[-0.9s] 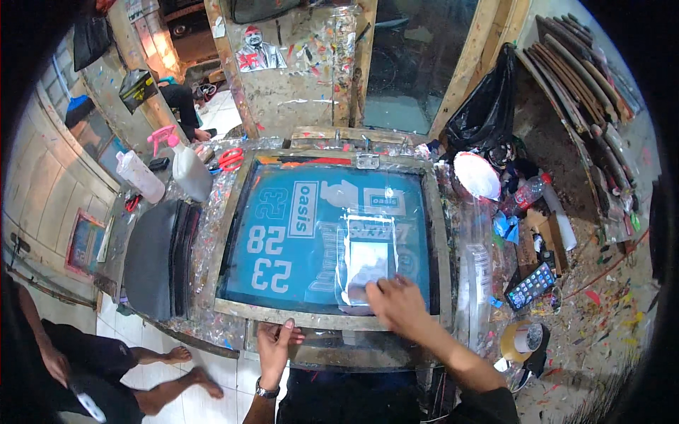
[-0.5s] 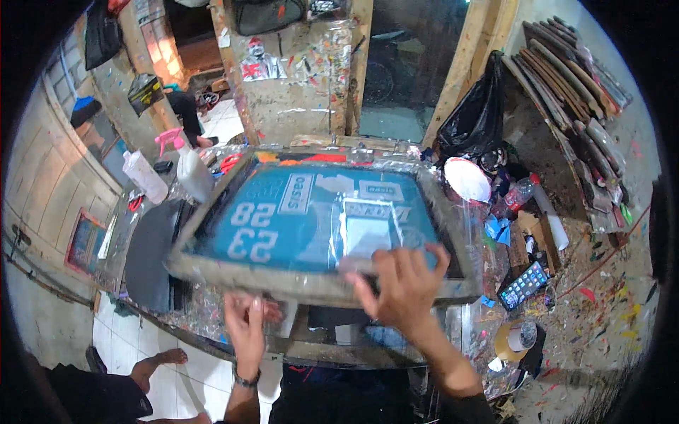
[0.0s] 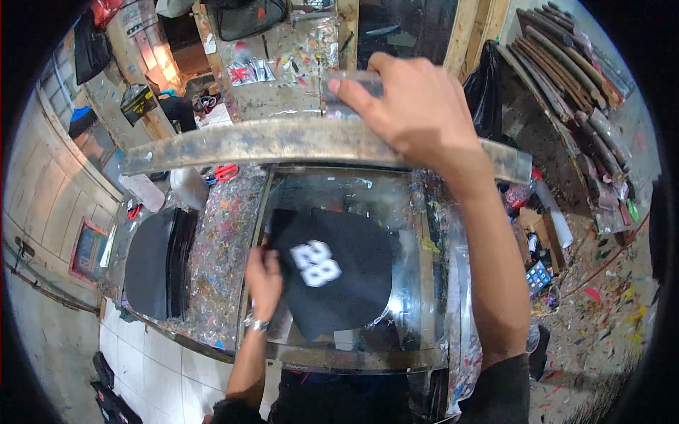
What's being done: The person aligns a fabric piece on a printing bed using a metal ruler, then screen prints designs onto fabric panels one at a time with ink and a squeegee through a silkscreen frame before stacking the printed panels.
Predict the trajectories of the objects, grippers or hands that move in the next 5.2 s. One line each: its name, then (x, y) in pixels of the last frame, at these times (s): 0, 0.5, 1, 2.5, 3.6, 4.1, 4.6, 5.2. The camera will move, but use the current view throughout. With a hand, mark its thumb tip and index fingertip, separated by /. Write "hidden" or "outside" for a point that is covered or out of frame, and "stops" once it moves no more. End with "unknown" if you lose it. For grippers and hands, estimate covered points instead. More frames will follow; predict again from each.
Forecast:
wooden silkscreen frame with blue mesh: (324, 146) (297, 132) (283, 183) (316, 244) (302, 150) (282, 135) (295, 121) (300, 105)
small squeegee: (353, 91) (357, 57) (364, 126) (349, 228) (350, 94) (355, 63) (358, 35) (362, 17)
black fabric panel: (331, 270) (149, 256) stops
black fabric panel: hidden (345, 268) (350, 265) hidden (338, 273) (286, 286) (288, 283) (291, 286)
left hand: (274, 250)/(264, 249) (309, 322)/(300, 286) (329, 327)/(323, 291) (278, 323)/(274, 326) (287, 246)/(274, 237) (230, 287)/(225, 296) (224, 285)/(224, 285) (228, 290)/(227, 289)
right hand: (342, 82)/(386, 90) (337, 49)/(381, 50) (344, 124)/(382, 121) (353, 230)/(360, 222) (335, 97)/(383, 94) (334, 59)/(380, 60) (340, 34)/(379, 28) (351, 12)/(387, 23)

